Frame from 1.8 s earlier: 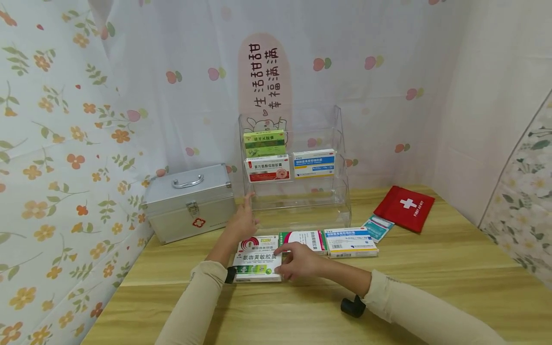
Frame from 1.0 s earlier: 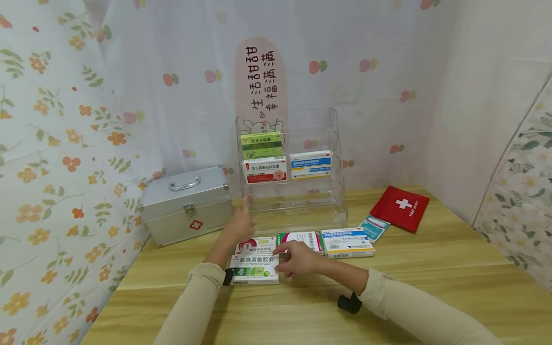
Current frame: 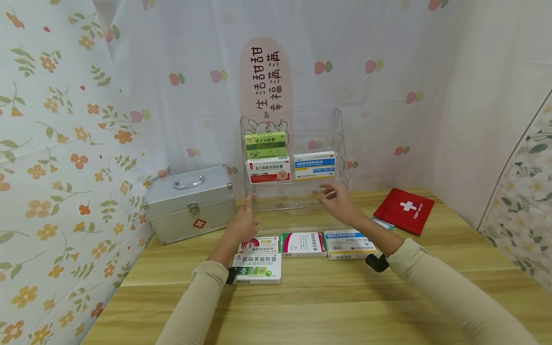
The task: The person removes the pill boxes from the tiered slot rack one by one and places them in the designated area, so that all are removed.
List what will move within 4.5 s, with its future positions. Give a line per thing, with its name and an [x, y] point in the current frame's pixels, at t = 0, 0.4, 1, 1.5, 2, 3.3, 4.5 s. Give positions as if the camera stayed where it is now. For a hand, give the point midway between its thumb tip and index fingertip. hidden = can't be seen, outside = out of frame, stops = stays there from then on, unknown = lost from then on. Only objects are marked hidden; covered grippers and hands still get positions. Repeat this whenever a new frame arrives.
right hand: [321, 193] [329, 175] [329, 164] [324, 165] [321, 164] [327, 158] [327, 161]

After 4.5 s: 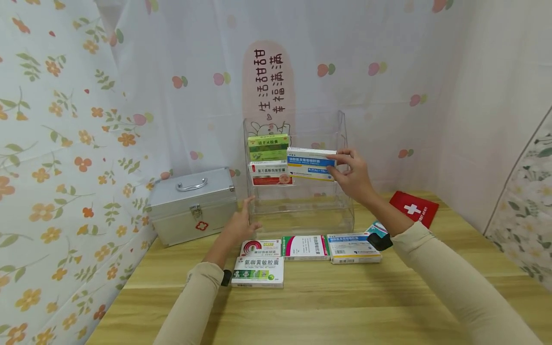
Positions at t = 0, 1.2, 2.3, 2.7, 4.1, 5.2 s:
blue, white and yellow pill box: [311, 164] [311, 218] [313, 263] [310, 270] [307, 273] [308, 274]
right hand: [330, 163] [332, 214] [332, 253] [328, 260] [329, 267] [315, 196]

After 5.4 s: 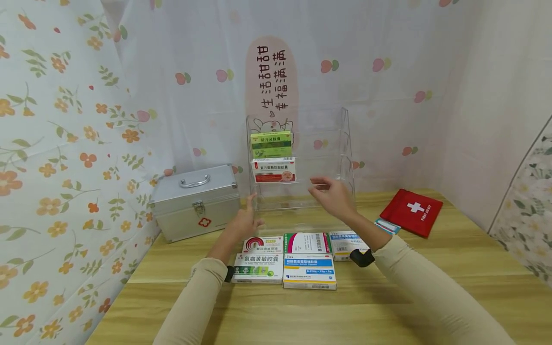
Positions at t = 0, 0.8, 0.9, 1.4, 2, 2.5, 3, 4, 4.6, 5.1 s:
red and white pill box: [274, 171] [275, 170] [275, 170] [275, 171] [275, 170] [283, 158] [304, 169] [336, 223] [362, 247] [373, 269]
right hand: [313, 185] [294, 172] [293, 171] [290, 171] [288, 170] [300, 161] [326, 170] [365, 215] [392, 239] [400, 260]

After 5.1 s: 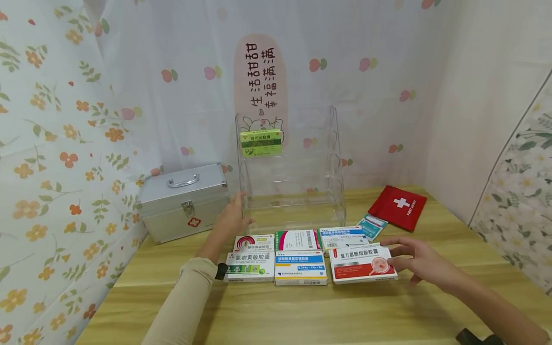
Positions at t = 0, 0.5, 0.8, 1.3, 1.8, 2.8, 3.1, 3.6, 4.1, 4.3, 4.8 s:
lime green pill box: [260, 143] [260, 143] [260, 143] [260, 143] [260, 143] [260, 143] [260, 143] [260, 143] [261, 143] [261, 144] [277, 133]
right hand: [388, 254] [385, 260] [383, 260] [382, 259] [366, 234] [304, 158] [296, 147] [277, 142] [275, 143] [276, 144] [294, 130]

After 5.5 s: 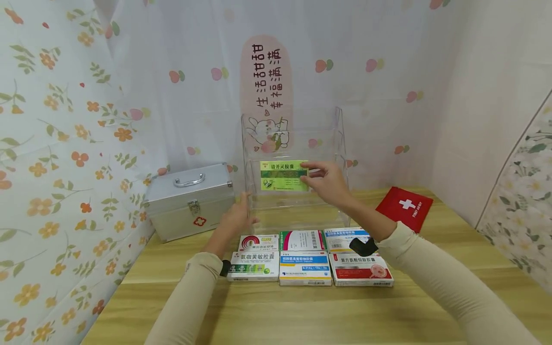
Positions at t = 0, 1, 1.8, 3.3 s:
lime green pill box: [285, 175] [267, 252] [293, 262] hidden
right hand: [303, 172] [287, 247] [314, 254] unknown

